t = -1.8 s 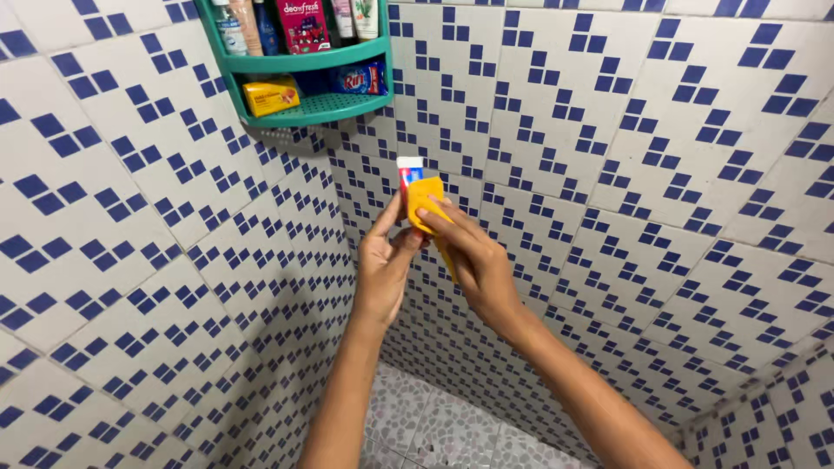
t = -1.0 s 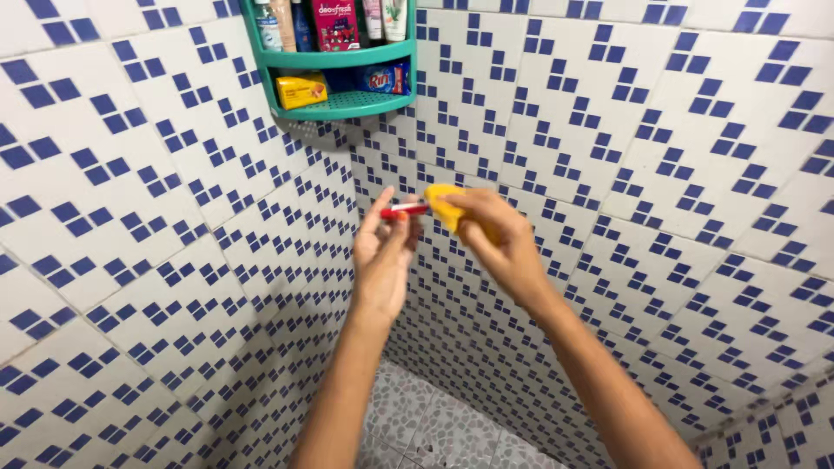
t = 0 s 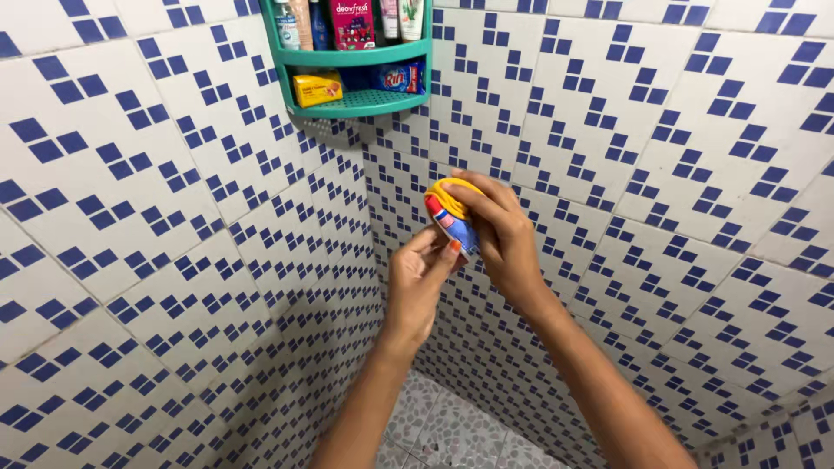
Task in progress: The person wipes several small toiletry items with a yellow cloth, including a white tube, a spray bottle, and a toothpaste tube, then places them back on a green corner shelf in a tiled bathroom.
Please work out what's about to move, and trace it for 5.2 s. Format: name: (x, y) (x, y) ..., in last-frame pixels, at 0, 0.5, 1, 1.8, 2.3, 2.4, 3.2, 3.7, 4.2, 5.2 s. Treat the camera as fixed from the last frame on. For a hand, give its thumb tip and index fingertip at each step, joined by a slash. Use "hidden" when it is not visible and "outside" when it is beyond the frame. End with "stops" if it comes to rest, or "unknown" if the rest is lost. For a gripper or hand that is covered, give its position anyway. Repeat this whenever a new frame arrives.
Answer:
red and blue Colgate toothpaste tube: (451, 225) (421, 201) (450, 252) (457, 241) (436, 261) (438, 258) (440, 278) (441, 249) (452, 249) (465, 237)
yellow cloth: (455, 198) (439, 215) (457, 223) (477, 231) (477, 237) (480, 233) (479, 257) (476, 245) (468, 297) (471, 253)
left hand: (454, 242)/(461, 220) (418, 221)/(410, 190) (441, 246)/(447, 227) (443, 260)/(446, 234) (424, 239)/(438, 245) (431, 240)/(444, 247) (433, 258)/(423, 253) (429, 247)/(437, 228) (441, 241)/(458, 224) (460, 260)/(457, 233)
right hand: (469, 215)/(450, 184) (449, 254)/(426, 225) (463, 227)/(455, 206) (472, 225)/(463, 211) (473, 249)/(462, 229) (472, 243)/(464, 227) (465, 283)/(460, 261) (460, 265)/(471, 235) (444, 260)/(452, 283) (452, 257)/(456, 206)

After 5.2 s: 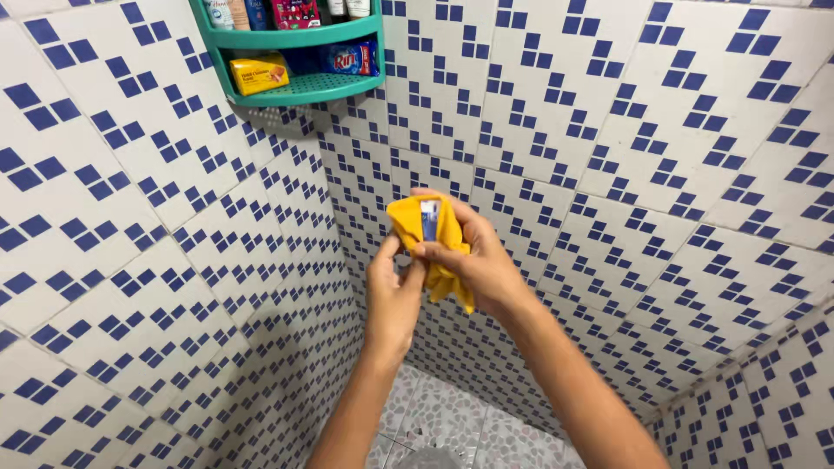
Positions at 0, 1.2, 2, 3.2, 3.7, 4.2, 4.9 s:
red and blue Colgate toothpaste tube: (430, 228) (460, 268) (442, 292) (415, 227) (414, 225) (418, 229) (404, 241)
yellow cloth: (437, 245) (465, 252) (453, 273) (413, 269) (404, 262) (422, 250) (409, 293)
left hand: (428, 251)/(423, 224) (448, 295)/(437, 279) (435, 307)/(443, 295) (400, 268)/(405, 240) (391, 266)/(401, 242) (405, 270)/(409, 238) (389, 280)/(394, 255)
right hand: (417, 250)/(417, 197) (470, 188)/(471, 237) (439, 259)/(460, 260) (406, 275)/(394, 239) (412, 268)/(396, 238) (425, 252)/(403, 219) (408, 283)/(389, 250)

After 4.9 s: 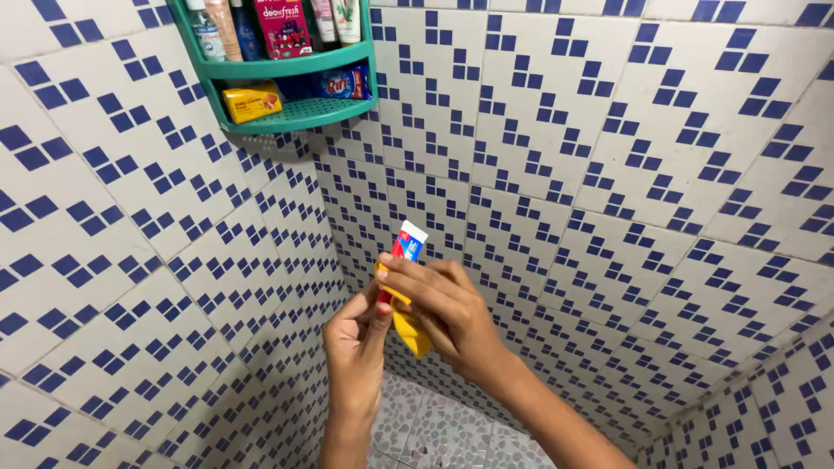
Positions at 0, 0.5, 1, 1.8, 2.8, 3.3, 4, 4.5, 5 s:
red and blue Colgate toothpaste tube: (401, 261) (413, 270) (420, 292) (416, 297) (442, 246) (441, 265) (435, 295) (426, 299) (431, 294)
yellow cloth: (407, 315) (424, 299) (440, 291) (452, 312) (434, 296) (438, 318) (449, 347) (441, 354) (436, 341)
left hand: (386, 302)/(391, 274) (409, 314)/(409, 277) (419, 319)/(419, 281) (416, 299)/(405, 269) (417, 307)/(426, 287) (420, 311)/(417, 279) (421, 307)/(420, 281) (418, 294)/(424, 282) (422, 292)/(420, 279)
right hand: (406, 304)/(385, 272) (432, 286)/(406, 256) (449, 270)/(423, 236) (444, 293)/(427, 270) (439, 253)/(437, 251) (440, 278)/(437, 263) (439, 305)/(429, 293) (430, 311)/(426, 301) (439, 310)/(438, 284)

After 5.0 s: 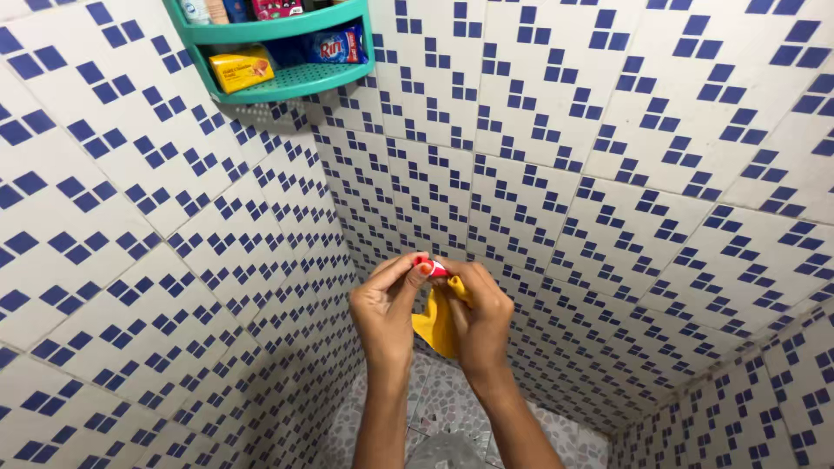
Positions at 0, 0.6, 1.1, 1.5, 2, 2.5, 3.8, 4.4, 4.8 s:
red and blue Colgate toothpaste tube: (434, 270) (433, 280) (437, 258) (431, 252) (391, 251) (403, 276) (418, 233) (416, 236) (440, 225)
yellow cloth: (439, 319) (447, 341) (446, 328) (447, 308) (413, 349) (427, 317) (426, 279) (416, 284) (428, 273)
left hand: (424, 268)/(422, 255) (426, 275)/(430, 262) (425, 280)/(430, 249) (413, 286)/(423, 248) (349, 279)/(392, 234) (415, 297)/(414, 261) (409, 293)/(399, 268) (438, 325)/(437, 300) (407, 296)/(396, 266)
right hand: (442, 286)/(441, 260) (435, 294)/(431, 283) (448, 248)/(452, 240) (446, 207)/(441, 191) (383, 256)/(393, 200) (449, 213)/(433, 178) (416, 252)/(420, 212) (404, 248)/(410, 198) (427, 244)/(418, 254)

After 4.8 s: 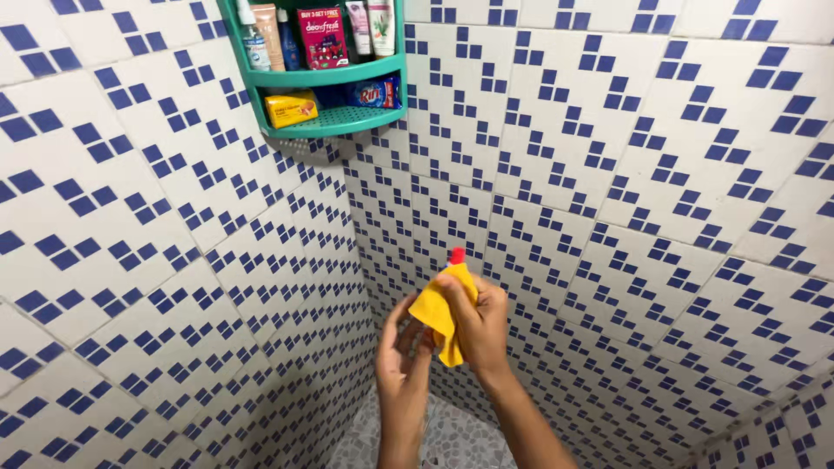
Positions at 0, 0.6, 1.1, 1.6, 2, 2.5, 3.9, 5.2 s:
red and blue Colgate toothpaste tube: (456, 264) (479, 233) (440, 231) (423, 238) hidden hidden hidden hidden
yellow cloth: (443, 309) (459, 280) (462, 288) (486, 259) (449, 261) (486, 245) (485, 243) (417, 262)
left hand: (422, 331)/(413, 301) (441, 299)/(452, 289) (442, 240)/(437, 212) (411, 235)/(407, 211) (405, 237)/(428, 216) (467, 276)/(464, 237) (471, 296)/(476, 262) (444, 299)/(436, 272)
right hand: (444, 282)/(434, 291) (463, 245)/(449, 247) (447, 261)/(431, 225) (484, 212)/(466, 216) (437, 223)/(441, 176) (473, 197)/(470, 209) (494, 183)/(466, 207) (397, 232)/(413, 186)

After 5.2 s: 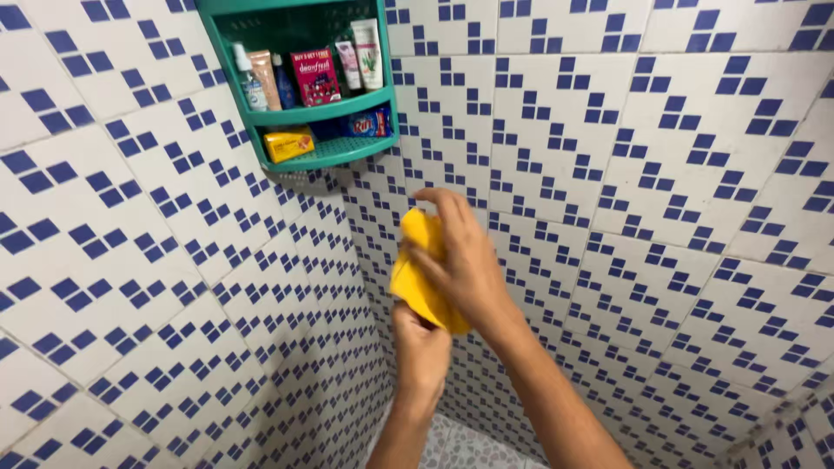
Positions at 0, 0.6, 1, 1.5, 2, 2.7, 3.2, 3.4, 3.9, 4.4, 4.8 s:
red and blue Colgate toothpaste tube: hidden (466, 279) (460, 280) (453, 281) (389, 289) (405, 244) (457, 269) (480, 280) (449, 269) (436, 267) (445, 264)
yellow cloth: (422, 274) (477, 240) (440, 277) (484, 246) (409, 285) (467, 237) (435, 244) (484, 216) (453, 259) (464, 287) (470, 252)
left hand: (451, 310)/(442, 284) (453, 313)/(449, 266) (449, 304)/(439, 273) (446, 315)/(448, 279) (417, 311)/(409, 281) (408, 280)/(409, 264) (452, 307)/(454, 275) (467, 316)/(472, 289) (440, 293)/(424, 248) (429, 298)/(415, 265) (442, 294)/(434, 263)
right hand: (402, 246)/(415, 202) (479, 186)/(463, 205) (405, 259)/(413, 228) (472, 197)/(456, 200) (383, 310)/(378, 235) (466, 223)/(457, 193) (419, 234)/(424, 212) (484, 193)/(490, 183) (457, 258)/(445, 234) (466, 263)/(482, 269) (480, 228)/(484, 233)

